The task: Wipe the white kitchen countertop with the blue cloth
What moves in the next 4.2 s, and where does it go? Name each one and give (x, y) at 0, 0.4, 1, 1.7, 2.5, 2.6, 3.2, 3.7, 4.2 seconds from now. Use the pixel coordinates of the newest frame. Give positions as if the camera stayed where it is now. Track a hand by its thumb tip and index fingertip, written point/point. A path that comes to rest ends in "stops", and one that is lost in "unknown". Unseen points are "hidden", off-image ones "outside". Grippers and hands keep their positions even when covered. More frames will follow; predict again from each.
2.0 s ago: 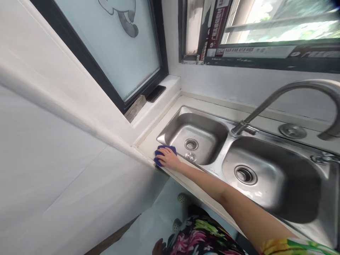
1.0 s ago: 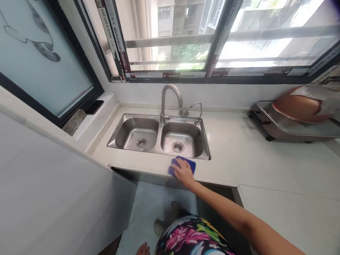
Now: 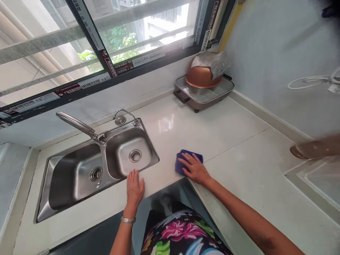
blue cloth: (189, 162) (210, 156) (157, 170) (225, 163) (212, 149) (220, 144) (262, 122) (255, 129) (207, 151)
left hand: (141, 179)/(139, 171) (142, 174)/(141, 167) (141, 173)/(141, 166) (150, 159)/(147, 152) (164, 140)/(157, 135) (164, 139)/(157, 135) (167, 137)/(158, 133) stops
right hand: (186, 168)/(181, 159) (202, 154)/(206, 147) (148, 173)/(150, 162) (218, 162)/(221, 153) (202, 150)/(207, 141) (210, 144)/(215, 136) (253, 122)/(256, 116) (246, 126)/(251, 121) (197, 152)/(203, 142)

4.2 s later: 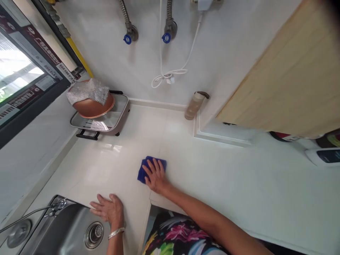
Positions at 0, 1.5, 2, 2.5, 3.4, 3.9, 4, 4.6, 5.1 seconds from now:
blue cloth: (152, 170) (219, 197) (281, 215) outside outside (280, 168) (264, 168) (262, 188) (264, 144)
left hand: (111, 195)/(98, 196) (178, 165)/(174, 153) unknown
right hand: (146, 179)/(144, 166) (206, 198)/(215, 185) (269, 216)/(273, 201) outside outside (267, 163)/(277, 158) (250, 166)/(259, 158) (251, 191)/(254, 176) (254, 141)/(259, 136)

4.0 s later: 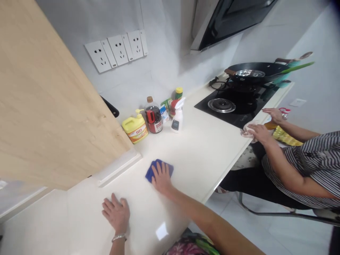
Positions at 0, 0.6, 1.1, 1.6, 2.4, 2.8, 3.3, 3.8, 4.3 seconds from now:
blue cloth: (159, 171) (166, 191) (152, 150) (148, 146) (183, 197) (216, 166) (220, 163) (172, 205) (181, 177)
right hand: (152, 178)/(153, 166) (163, 199)/(156, 187) (145, 154)/(147, 147) (142, 150)/(143, 144) (180, 206)/(174, 191) (211, 169)/(209, 159) (214, 164)/(218, 156) (166, 216)/(164, 196) (177, 184)/(173, 172)

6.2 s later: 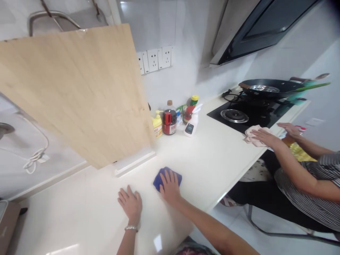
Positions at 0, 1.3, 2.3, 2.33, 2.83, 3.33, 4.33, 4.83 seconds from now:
blue cloth: (167, 180) (137, 226) (148, 203) (150, 200) (161, 165) (145, 183) (107, 188) (103, 177)
left hand: (134, 192)/(128, 187) (142, 222)/(144, 206) (159, 206)/(159, 189) (161, 202)/(161, 187) (170, 167)/(172, 162) (155, 181)/(156, 173) (110, 179)/(106, 173) (103, 169)/(94, 169)
right hand: (159, 186)/(160, 174) (196, 199)/(194, 188) (195, 200)/(194, 188) (195, 199)/(194, 188) (195, 198)/(194, 187) (195, 200)/(195, 189) (196, 201)/(196, 190) unknown

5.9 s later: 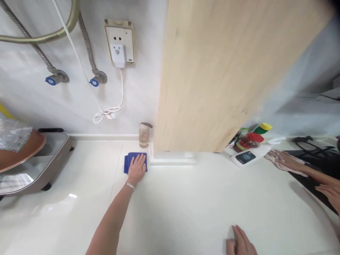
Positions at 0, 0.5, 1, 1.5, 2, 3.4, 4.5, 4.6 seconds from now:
blue cloth: (135, 163) (139, 155) (141, 188) (167, 217) outside (179, 187) (179, 176) (170, 176)
left hand: (144, 165)/(146, 156) (147, 157)/(147, 150) (151, 192)/(151, 179) (182, 234)/(180, 212) outside/(143, 247) (190, 196)/(191, 182) (190, 180)/(188, 169) (180, 179)/(178, 168)
right hand: (233, 241)/(235, 226) (233, 239)/(235, 226) (234, 239)/(235, 226) (236, 242)/(237, 229) (235, 244)/(237, 229) (248, 235)/(248, 223) stops

